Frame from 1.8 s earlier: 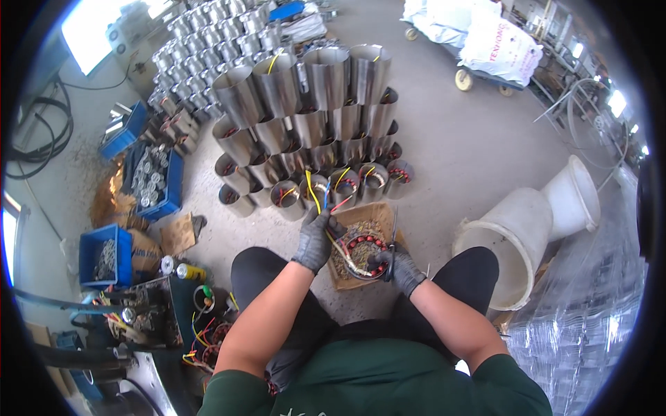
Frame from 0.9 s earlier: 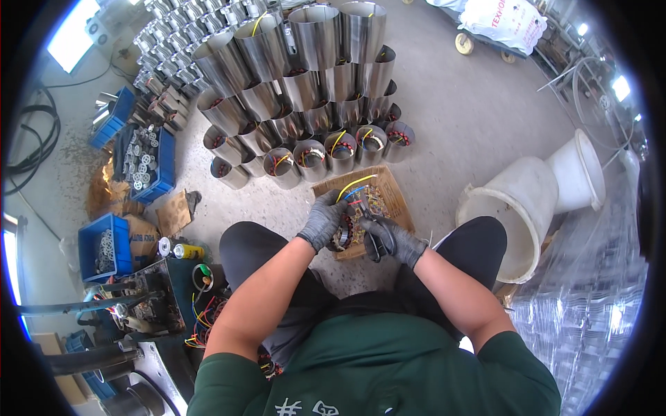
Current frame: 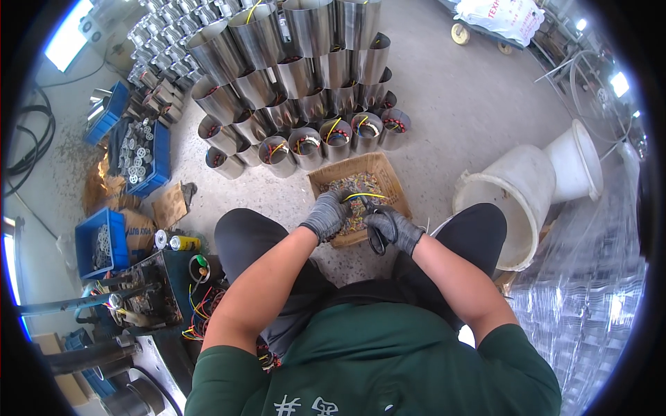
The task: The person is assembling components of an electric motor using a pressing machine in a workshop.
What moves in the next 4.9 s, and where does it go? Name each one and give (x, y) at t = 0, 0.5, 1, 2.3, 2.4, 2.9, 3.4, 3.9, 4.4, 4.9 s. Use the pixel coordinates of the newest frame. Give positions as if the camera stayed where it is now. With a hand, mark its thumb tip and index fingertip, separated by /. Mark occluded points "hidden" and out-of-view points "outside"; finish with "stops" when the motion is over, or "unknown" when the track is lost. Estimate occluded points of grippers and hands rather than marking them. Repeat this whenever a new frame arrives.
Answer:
ring-shaped motor stator with red windings and colored leads: (335, 216) (325, 217) (313, 228) (305, 228) (307, 228) (310, 227) (301, 233) (295, 242) stops
black-handled scissors: (373, 224) (375, 212) (486, 172) (490, 338) (485, 372) (522, 328) (534, 204) (572, 218) (548, 209) hidden
large white plastic bucket: (506, 205) (506, 205) (506, 205) (506, 205) (506, 205) (506, 205) (506, 193) (540, 171) (549, 195) (549, 195)
plain white woven sack: hidden hidden (479, 341) (465, 357) (459, 362) (474, 331) stops
left hand: (350, 207)/(353, 196) (340, 203)/(343, 195) (328, 203)/(335, 198) (314, 210)/(322, 202) (319, 209)/(327, 201) (322, 208)/(330, 197) (311, 212)/(319, 206) (297, 220)/(304, 213) (297, 215)/(302, 206) (278, 218)/(281, 204)
right hand: (364, 218)/(361, 218) (362, 220)/(363, 210) (465, 191)/(473, 164) (482, 348)/(482, 344) (476, 381)/(476, 384) (511, 336)/(521, 332) (528, 216)/(533, 211) (564, 208)/(570, 213) (543, 199)/(539, 200) (424, 205)/(424, 199)

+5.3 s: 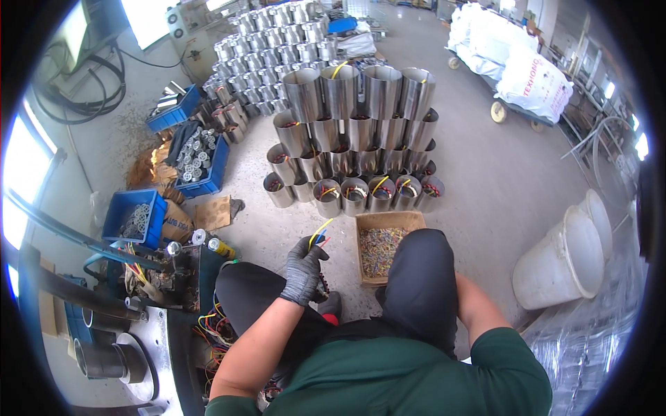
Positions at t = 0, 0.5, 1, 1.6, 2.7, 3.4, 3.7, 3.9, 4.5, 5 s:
ring-shaped motor stator with red windings and colored leads: (319, 285) (304, 250) (153, 355) (153, 366) (153, 366) (156, 365) (154, 356) (146, 351) (152, 355) (151, 359)
shallow cardboard box of wire scraps: (387, 248) (422, 255) (457, 263) hidden hidden hidden hidden hidden hidden hidden
left hand: (318, 248)/(323, 238) (269, 225)/(267, 209) (109, 315)/(105, 302) (120, 372)/(115, 366) (159, 398)/(143, 395) (174, 367)/(165, 370) (174, 373)/(162, 370) (170, 377)/(156, 372) (175, 365)/(144, 361) (178, 368)/(157, 357)
right hand: (419, 282)/(420, 276) (437, 284)/(436, 277) (448, 244)/(443, 241) (279, 202)/(274, 201) (214, 303)/(211, 304) (170, 350)/(161, 338) (160, 349)/(153, 335) (161, 350)/(144, 338) (156, 349)/(143, 327) (147, 348)/(137, 333)

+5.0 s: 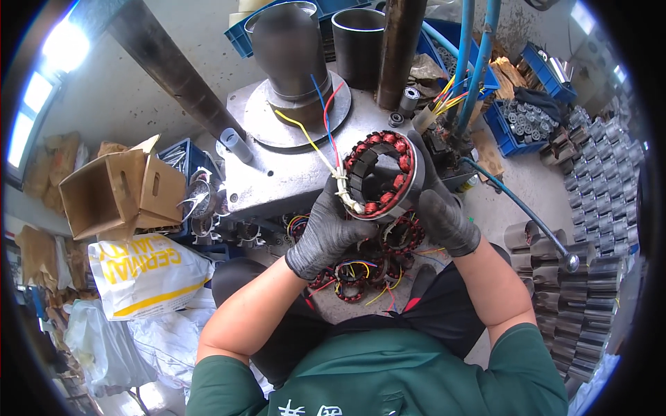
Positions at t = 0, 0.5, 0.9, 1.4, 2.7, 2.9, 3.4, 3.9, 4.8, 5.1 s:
ring-shaped motor stator with red windings and colored leads: (381, 177) (400, 187) (394, 185) (384, 195) (386, 189) (352, 116) outside (278, 8) stops
left hand: (383, 230)/(364, 166) (344, 177)/(361, 169) (337, 170)/(353, 157) (366, 209)/(381, 188) (380, 245)/(377, 200) (355, 175)/(340, 128) (274, 10)/(260, 11) (282, 28)/(266, 22) (236, 68)/(217, 43) (194, 306)/(191, 296)
right hand: (429, 196)/(405, 136) (425, 212)/(413, 137) (428, 183)/(389, 150) (410, 193)/(380, 163) (396, 179)/(386, 147) (405, 178)/(402, 136) (397, 172)/(386, 146) (380, 178)/(371, 153) (353, 213)/(339, 194) (384, 238)/(368, 230)

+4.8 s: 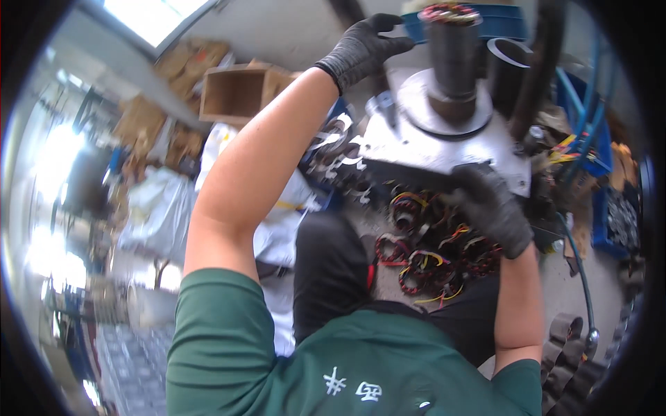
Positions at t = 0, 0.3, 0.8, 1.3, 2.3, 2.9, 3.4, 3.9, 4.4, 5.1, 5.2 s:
plain white woven sack: hidden (276, 335) (276, 335) (282, 335) (280, 335) (220, 308) stops
steel motor sleeve: hidden hidden hidden hidden hidden (243, 338) (349, 138) (455, 216) (474, 222) (508, 153) (508, 150)
bunch of gray striped wrapping paper: hidden hidden hidden hidden hidden (241, 336) (327, 151) (448, 215) (473, 222) (500, 155) (499, 155)
left hand: (412, 49)/(400, 25) (288, 209)/(289, 203) (294, 321)/(297, 324) (319, 350)/(317, 348) (249, 331)/(252, 330) (235, 335)/(227, 333) (327, 184)/(315, 152) (419, 199)/(441, 187) (423, 238)/(437, 215) (426, 161)/(420, 156) (442, 179)/(438, 168)
right hand: (457, 196)/(453, 176) (470, 228)/(462, 214) (518, 273)/(518, 269) (523, 243)/(521, 243) (544, 232)/(545, 212) (485, 212)/(483, 189) (466, 206)/(456, 173) (479, 224)/(477, 204) (507, 214)/(494, 205) (519, 131)/(519, 115) (506, 131)/(510, 120)

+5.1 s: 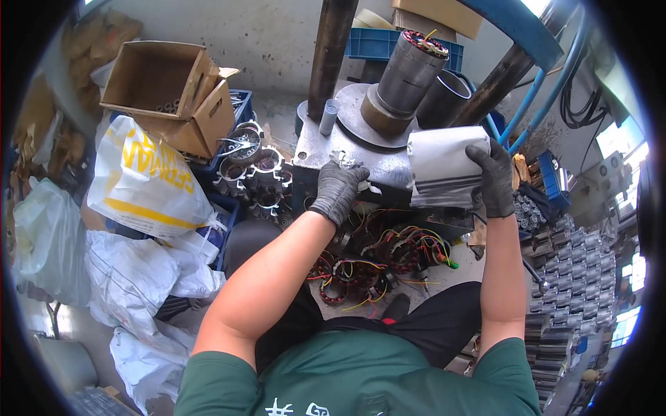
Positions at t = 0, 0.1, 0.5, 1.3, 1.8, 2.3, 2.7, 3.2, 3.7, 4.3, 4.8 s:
steel motor sleeve: (447, 166) (446, 164) (436, 147) (435, 153) stops
steel motor sleeve: hidden hidden hidden (164, 397) (195, 382) (204, 380) (175, 344) (188, 255) (224, 234) (235, 230) (253, 230)
bunch of gray striped wrapping paper: (447, 168) (445, 168) (409, 171) (246, 215) (232, 216) (224, 223) (225, 250) (253, 217) (254, 211) (247, 222) (262, 189)
left hand: (366, 172)/(357, 167) (385, 189)/(376, 179) (396, 186)/(382, 162) (239, 200)/(222, 183) (191, 382)/(189, 383) (190, 386)/(191, 383) (171, 359)/(163, 353) (215, 258)/(208, 229) (219, 265)/(214, 261) (239, 232)/(236, 212) (249, 241)/(243, 232)
right hand: (471, 151)/(468, 138) (458, 150)/(458, 141) (450, 151)/(452, 141) (253, 234)/(231, 200) (229, 188)/(228, 183) (217, 204)/(219, 200) (211, 236)/(208, 238) (237, 204)/(240, 199) (239, 196)/(240, 186) (239, 218)/(238, 206) (245, 187)/(249, 179)

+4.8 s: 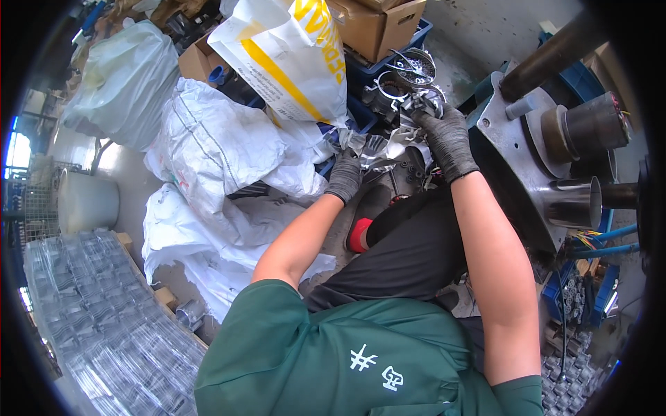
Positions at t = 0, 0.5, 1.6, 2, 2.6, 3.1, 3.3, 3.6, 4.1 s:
plain white woven sack: (208, 248) (208, 248) (222, 264) (220, 263) (201, 276) (208, 286) stops
steel motor sleeve: hidden hidden hidden hidden (277, 309) (287, 321) (278, 321) (265, 240) (351, 157)
bunch of gray striped wrapping paper: (414, 123) (376, 152) (414, 114) (413, 118) (407, 117) (398, 124) (391, 121) (381, 142) (395, 151)
left hand: (363, 161)/(361, 149) (356, 185)/(365, 153) (171, 198)/(168, 194) (168, 194)/(162, 189) (239, 289)/(234, 305) (279, 322)/(284, 323) (266, 314)/(268, 311) (260, 260)/(252, 234) (323, 139)/(350, 133)
right hand: (415, 114)/(418, 108) (383, 131)/(386, 117) (429, 99)/(420, 95) (429, 105)/(417, 99) (420, 111)/(418, 94) (409, 113)/(402, 93) (405, 99)/(386, 96) (392, 121)/(379, 114) (393, 127)/(388, 122)

